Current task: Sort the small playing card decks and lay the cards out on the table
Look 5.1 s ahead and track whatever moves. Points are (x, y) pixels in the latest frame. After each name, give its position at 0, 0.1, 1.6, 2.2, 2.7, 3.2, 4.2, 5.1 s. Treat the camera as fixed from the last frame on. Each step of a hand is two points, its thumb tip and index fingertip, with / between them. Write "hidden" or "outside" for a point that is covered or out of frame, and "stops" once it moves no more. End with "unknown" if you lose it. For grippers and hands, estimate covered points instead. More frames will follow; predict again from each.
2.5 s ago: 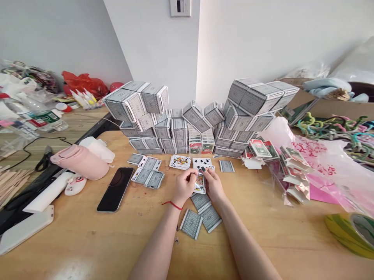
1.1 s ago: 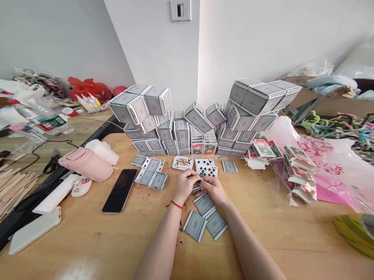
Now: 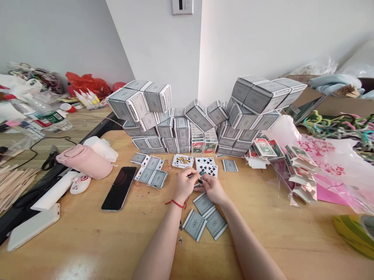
folded playing card: (199, 180) (199, 180) (200, 170) (198, 177) (197, 178) (197, 178) (198, 183) (199, 177)
left hand: (200, 174)/(200, 178) (199, 172)/(200, 175) (193, 167)/(195, 166) (192, 171)/(191, 174) (192, 172)/(193, 171) (192, 172)/(194, 172) (197, 172)/(198, 177) (199, 170)/(199, 169)
right hand: (198, 181)/(197, 181) (199, 179)/(198, 180) (204, 171)/(203, 167) (201, 173)/(203, 175) (201, 175)/(200, 172) (201, 176)/(199, 171) (200, 177)/(201, 179) (202, 174)/(204, 175)

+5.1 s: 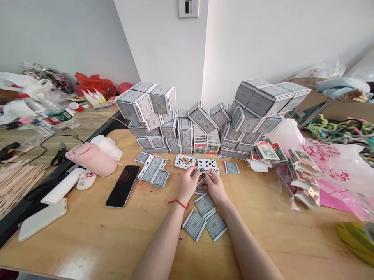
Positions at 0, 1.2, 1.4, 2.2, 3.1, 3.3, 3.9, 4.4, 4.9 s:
left hand: (201, 171)/(201, 170) (202, 172)/(202, 174) (200, 171)/(198, 174) (202, 172)/(201, 176) (196, 169)/(196, 176) (200, 171)/(199, 166) (195, 170)/(197, 163) (197, 170)/(199, 166) (196, 171)/(201, 166)

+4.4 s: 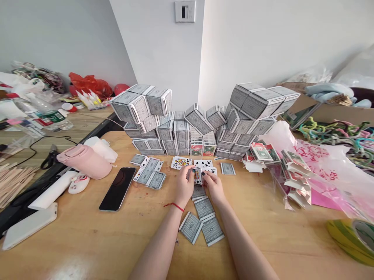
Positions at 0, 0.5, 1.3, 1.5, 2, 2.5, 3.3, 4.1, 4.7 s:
folded playing card: (198, 176) (198, 176) (199, 174) (200, 172) (202, 170) (204, 172) (201, 175) (200, 176) (199, 179)
left hand: (193, 172)/(196, 168) (192, 173)/(198, 168) (188, 172)/(192, 167) (188, 171)/(190, 167) (187, 169)/(186, 166) (200, 177)/(198, 173) (198, 186)/(197, 187) (197, 186)/(194, 188) (196, 186)/(193, 189)
right hand: (204, 174)/(201, 177) (203, 176)/(199, 175) (206, 172)/(202, 172) (209, 170)/(205, 170) (215, 170)/(210, 166) (215, 169)/(210, 166) (204, 173)/(203, 168) (201, 175)/(201, 171) (201, 177)/(199, 173)

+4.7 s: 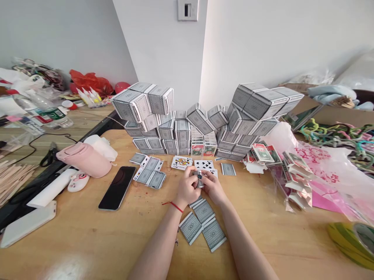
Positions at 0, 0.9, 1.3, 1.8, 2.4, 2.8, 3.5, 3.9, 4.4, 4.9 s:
folded playing card: (199, 179) (200, 179) (201, 178) (205, 174) (206, 177) (205, 178) (199, 172) (200, 172) (203, 174) (204, 175)
left hand: (196, 186)/(194, 189) (198, 187)/(197, 190) (200, 189)/(199, 190) (198, 173)/(196, 173) (198, 173)/(201, 177) (199, 178)/(201, 178) (198, 176)/(195, 177) (200, 177)/(196, 177) (205, 184)/(199, 183) (206, 185)/(203, 185)
right hand: (201, 178)/(200, 173) (203, 177)/(202, 172) (204, 176)/(206, 171) (203, 177)/(209, 166) (201, 180)/(206, 178) (199, 183)/(204, 179) (201, 178)/(206, 167) stops

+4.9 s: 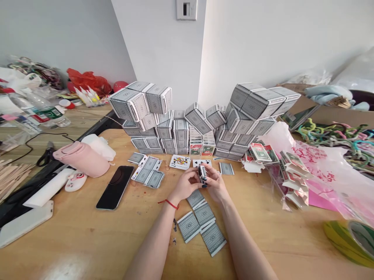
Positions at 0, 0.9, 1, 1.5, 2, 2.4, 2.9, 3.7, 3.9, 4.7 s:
left hand: (204, 184)/(201, 185) (201, 183)/(201, 182) (200, 181)/(200, 181) (197, 181)/(200, 183) (198, 183)/(200, 184) (200, 184)/(201, 184) (200, 184)/(204, 169) (198, 181)/(201, 167) stops
right hand: (205, 178)/(204, 165) (205, 175)/(202, 164) (205, 173)/(202, 164) (201, 174)/(195, 178) (202, 174)/(200, 182) (203, 174)/(202, 182) (204, 174)/(205, 185) (203, 174)/(199, 175) (198, 178)/(197, 168) (199, 177)/(196, 170)

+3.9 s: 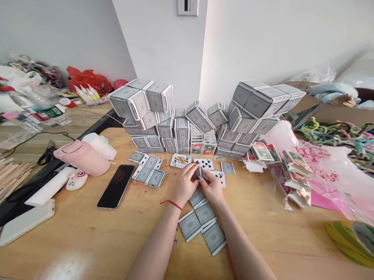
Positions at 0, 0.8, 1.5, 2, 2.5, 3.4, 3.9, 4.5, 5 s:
left hand: (195, 179)/(200, 165) (197, 178)/(201, 165) (200, 174)/(198, 174) (197, 172)/(195, 180) (199, 173)/(196, 183) (195, 168)/(198, 176) (196, 168)/(198, 175) (204, 177)/(200, 183) (198, 173)/(196, 181)
right hand: (200, 178)/(198, 168) (201, 176)/(197, 169) (204, 173)/(201, 181) (202, 174)/(201, 182) (204, 173)/(202, 186) (205, 170)/(203, 182) (204, 172)/(202, 180) (210, 171)/(207, 182) (204, 172)/(204, 182)

